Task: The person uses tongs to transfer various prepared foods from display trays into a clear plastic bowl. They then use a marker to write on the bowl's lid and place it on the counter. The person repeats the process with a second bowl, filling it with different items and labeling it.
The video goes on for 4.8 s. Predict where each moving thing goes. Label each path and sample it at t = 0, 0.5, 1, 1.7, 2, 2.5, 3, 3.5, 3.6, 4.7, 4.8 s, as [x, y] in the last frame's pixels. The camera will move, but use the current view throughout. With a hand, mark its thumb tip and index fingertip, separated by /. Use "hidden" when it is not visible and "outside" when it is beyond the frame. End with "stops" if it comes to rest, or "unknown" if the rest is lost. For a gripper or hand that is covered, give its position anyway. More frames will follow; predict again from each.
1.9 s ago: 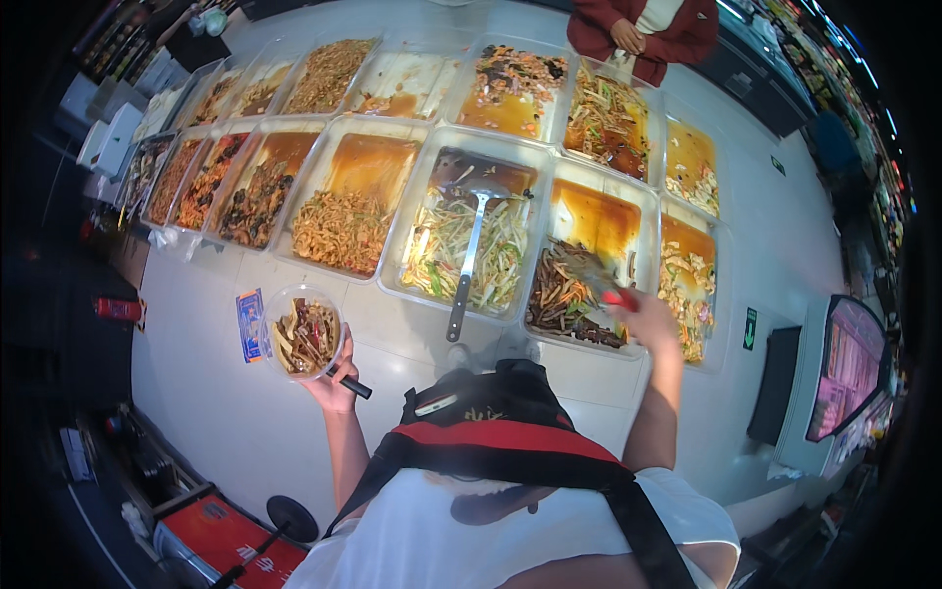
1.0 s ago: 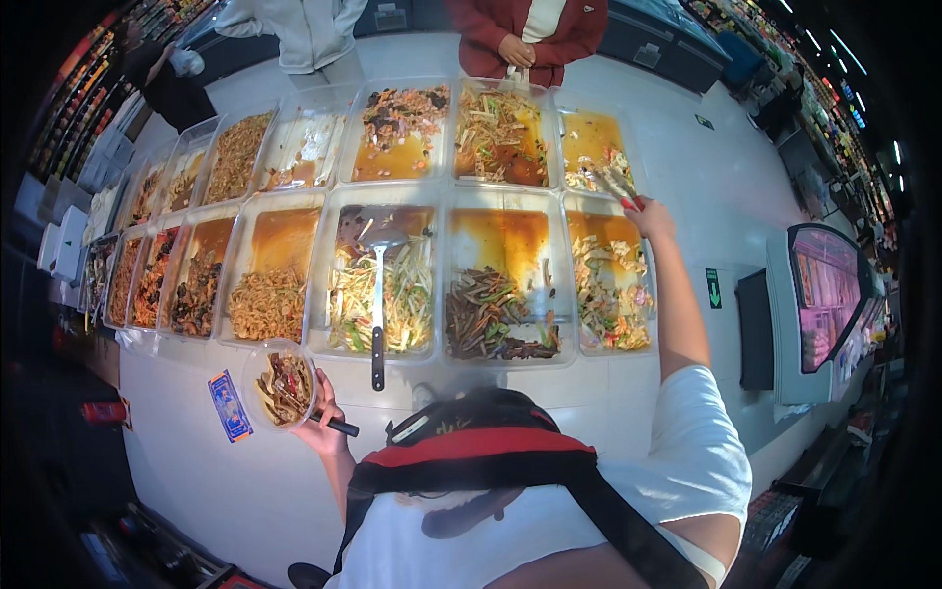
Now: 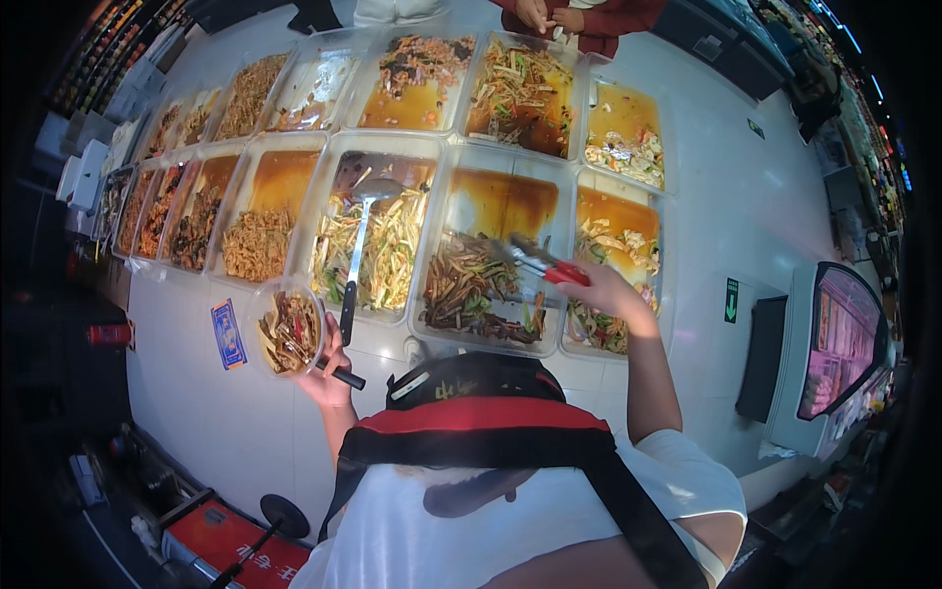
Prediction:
red-handled metal tongs: [545, 265] [550, 272] [584, 266] [694, 212] [690, 202] [687, 180] [647, 161] [621, 149] [620, 151] [675, 203] [690, 198]
clear plastic bowl: [290, 330] [307, 322] [294, 339] [309, 309] [358, 295] [433, 320] [509, 318] [508, 312] [508, 309] [604, 207] [603, 208]
black marker: [344, 375] [359, 370] [350, 384] [360, 367] [387, 359] [475, 377] hidden hidden hidden [609, 269] [607, 270]
left hand: [276, 354]/[301, 309] [290, 349]/[326, 302] [290, 353]/[316, 314] [305, 332]/[334, 292] [341, 307]/[377, 287] [419, 327]/[439, 305] [502, 327]/[500, 312] [495, 320]/[496, 305] [493, 318]/[495, 303] [567, 206]/[603, 201] [566, 207]/[598, 201]
right hand: [557, 289]/[560, 271] [565, 296]/[571, 281] [598, 291]/[608, 271] [697, 231]/[702, 235] [700, 207]/[699, 217] [695, 174]/[697, 192] [656, 161]/[657, 177] [629, 153]/[622, 152] [627, 156]/[621, 153] [706, 217]/[691, 203] [718, 210]/[704, 197]

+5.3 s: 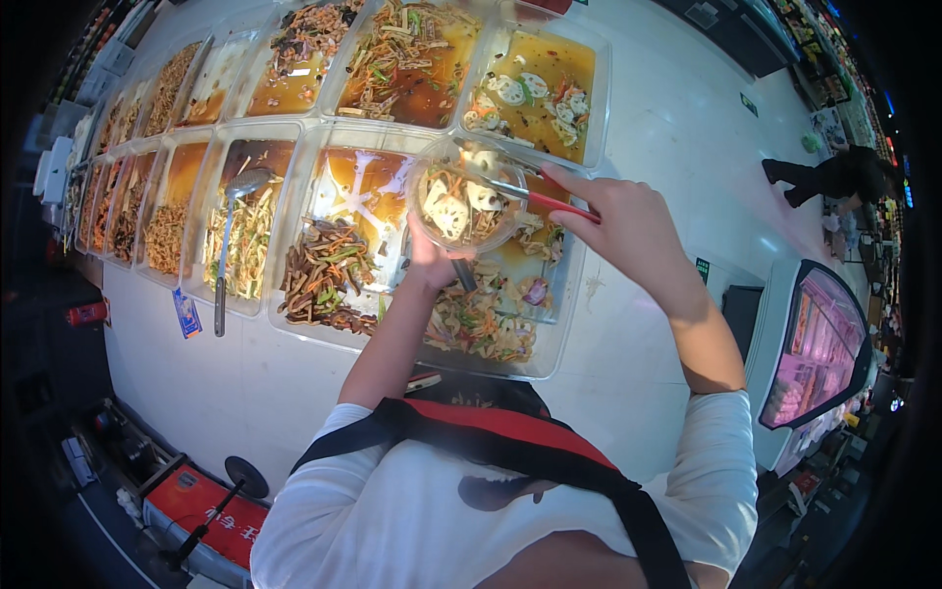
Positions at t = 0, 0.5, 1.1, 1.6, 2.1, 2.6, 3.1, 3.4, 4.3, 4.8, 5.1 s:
red-handled metal tongs: [523, 183] [511, 212] [581, 151] [540, 127] [541, 132] [520, 125] [554, 116] [555, 119] [507, 197] [574, 160] [580, 148]
clear plastic bowl: [465, 196] [457, 200] [405, 213] [362, 234] [361, 238] [360, 235] [377, 214] [423, 180] [449, 182] [406, 197] [381, 215]
black marker: [464, 274] [459, 276] [423, 287] [394, 302] [393, 306] [392, 303] [402, 286] [431, 256] [457, 265] [424, 277] [405, 291]
left hand: [413, 201]/[460, 196] [408, 207]/[454, 198] [373, 224]/[417, 210] [333, 246]/[372, 229] [338, 249]/[368, 237] [336, 245]/[367, 231] [344, 232]/[382, 213] [374, 194]/[419, 182] [390, 195]/[451, 183] [369, 214]/[413, 200] [350, 237]/[384, 221]
right hand: [557, 219]/[545, 168] [545, 251]/[540, 198] [601, 159]/[594, 166] [548, 124]/[553, 145] [547, 125]/[551, 148] [527, 122]/[524, 139] [567, 120]/[559, 130] [580, 132]/[564, 129] [551, 241]/[546, 184] [601, 188]/[601, 169] [589, 144]/[593, 166]

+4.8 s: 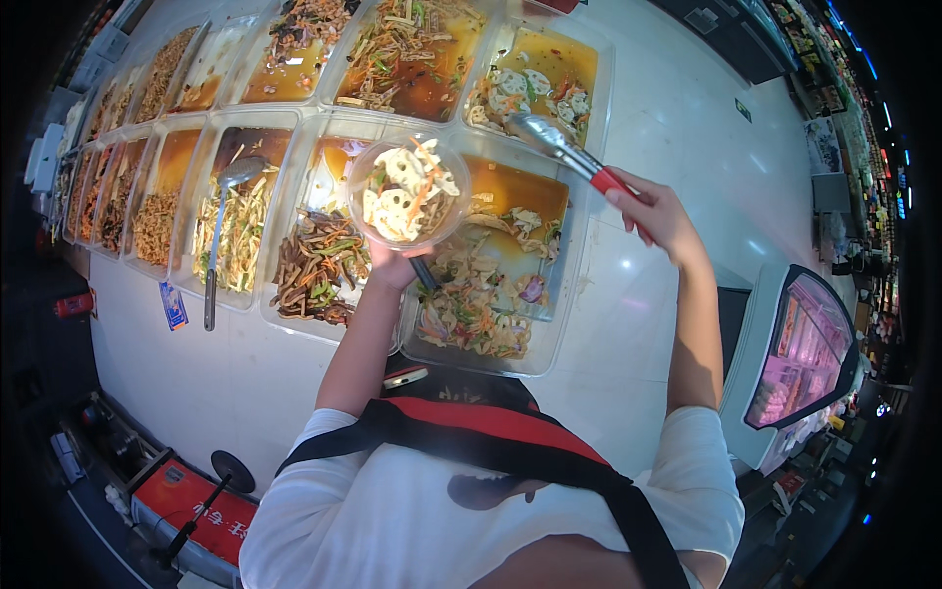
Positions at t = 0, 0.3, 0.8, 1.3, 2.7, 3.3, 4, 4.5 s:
red-handled metal tongs: [581, 162] [583, 151] [532, 131] [542, 129] [525, 153] [396, 222] [402, 253] [371, 258]
clear plastic bowl: [408, 190] [380, 208] [361, 218] [369, 205] [386, 201] [322, 240] [224, 364] [188, 371]
black marker: [422, 272] [401, 285] [391, 291] [397, 282] [381, 287] [336, 316] [280, 409] [232, 416]
left hand: [369, 206]/[414, 193] [347, 229]/[382, 214] [339, 235]/[373, 218] [348, 225]/[383, 216] [347, 202]/[399, 196] [294, 246]/[333, 233] [223, 378]/[236, 347] [185, 388]/[198, 361]
right hand: [608, 192]/[607, 173] [592, 146]/[595, 168] [540, 127]/[542, 144] [554, 130]/[548, 140] [545, 196]/[527, 148] [387, 282]/[369, 222] [385, 302]/[392, 282] [331, 329]/[348, 295]

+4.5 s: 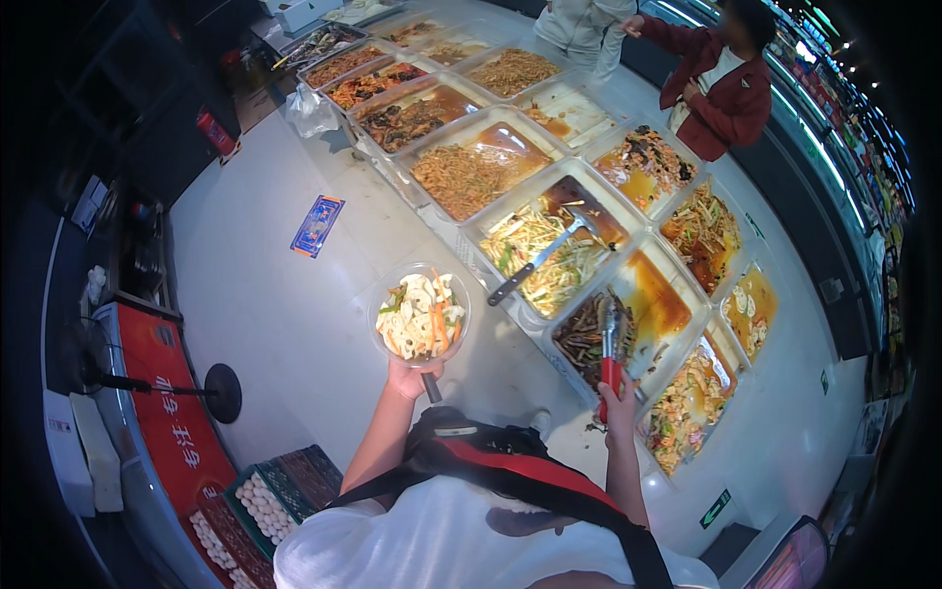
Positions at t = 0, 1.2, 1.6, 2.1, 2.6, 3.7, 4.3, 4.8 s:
red-handled metal tongs: [611, 353] [641, 412] [634, 382] [641, 402] stops
clear plastic bowl: [421, 314] [370, 300] [375, 320] [358, 384] [362, 420] [381, 413] [412, 409] [402, 383]
black marker: [431, 387] [377, 363] [388, 374] [386, 411] [398, 430] [409, 427] hidden hidden
left hand: [401, 324]/[441, 316] [367, 302]/[401, 298] [355, 317]/[382, 304] [339, 376]/[358, 358] [362, 411]/[375, 395] [372, 406]/[388, 389] [392, 408]/[404, 399] [381, 381]/[397, 369]
right hand: [601, 383]/[617, 368] [623, 425]/[648, 425] [608, 416]/[627, 405] [549, 376]/[552, 372] [576, 353]/[581, 348] [566, 344]/[569, 344] [564, 339]/[571, 337] [482, 335]/[484, 329]

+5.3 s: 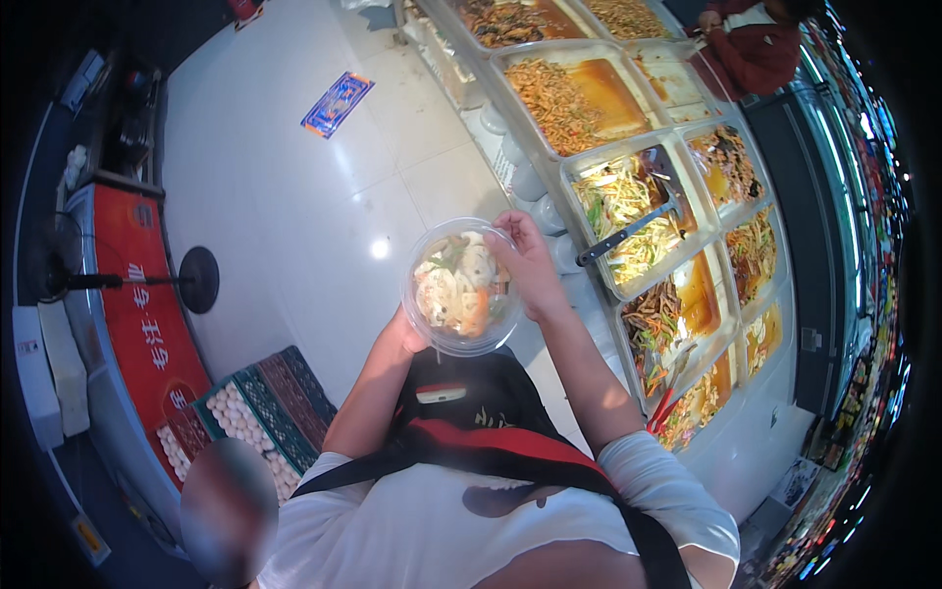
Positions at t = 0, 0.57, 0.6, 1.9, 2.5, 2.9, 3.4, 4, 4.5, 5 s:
clear plastic bowl: [461, 289] [499, 277] [502, 275] [504, 268] [511, 259] [488, 251] [441, 223] [372, 94] [340, 16] [357, 16]
clear round plastic lid: [464, 284] [502, 272] [505, 269] [509, 261] [513, 253] [490, 245] [443, 217] [373, 92] [341, 14] [357, 15]
black marker: hidden [441, 333] [443, 334] [429, 350] [437, 348] [434, 344] [398, 328] [332, 151] [298, 51] [309, 44]
left hand: [435, 263]/[468, 256] [449, 237]/[496, 257] [441, 233]/[493, 256] [456, 298]/[464, 267] [466, 288]/[475, 266] [434, 277]/[463, 274] [405, 265]/[423, 247] [344, 115]/[355, 116] [317, 24]/[322, 37] outside/[351, 19]
right hand: [494, 233]/[491, 218] [567, 244]/[521, 241] [574, 245]/[528, 238] [576, 282]/[558, 252] [568, 289]/[559, 253] [536, 303]/[524, 256] [472, 284]/[476, 230] [410, 94]/[399, 99] [363, 4]/[361, 17] [382, 2]/[387, 22]

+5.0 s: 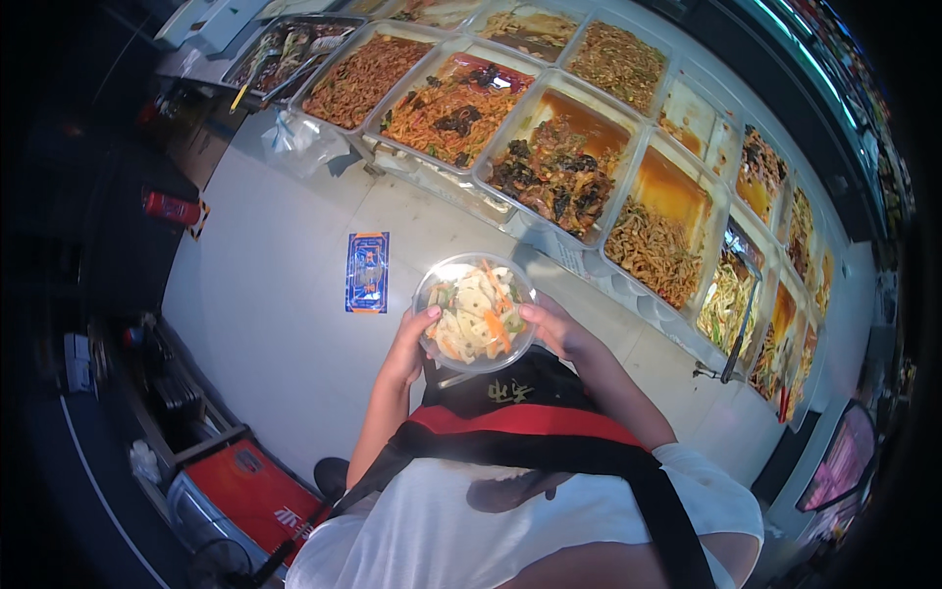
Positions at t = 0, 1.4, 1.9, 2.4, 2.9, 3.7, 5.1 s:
clear plastic bowl: [474, 312] [382, 262] [386, 351] [426, 388] [431, 394] [434, 405] [438, 361]
clear round plastic lid: [474, 311] [381, 259] [388, 351] [428, 389] [432, 395] [436, 405] [440, 357]
black marker: [456, 380] [443, 333] [492, 216] [426, 292] [420, 294] [503, 201] [459, 382]
left hand: [432, 306]/[449, 300] [336, 295]/[355, 261] [328, 343]/[369, 309] [391, 370]/[438, 328] [399, 377]/[451, 346] [404, 382]/[451, 362] [404, 352]/[423, 327]
right hand: [520, 305]/[499, 288] [463, 339]/[456, 332] [507, 234]/[506, 218] [435, 284]/[440, 283] [399, 303]/[418, 307] [484, 202]/[495, 208] [438, 377]/[435, 366]

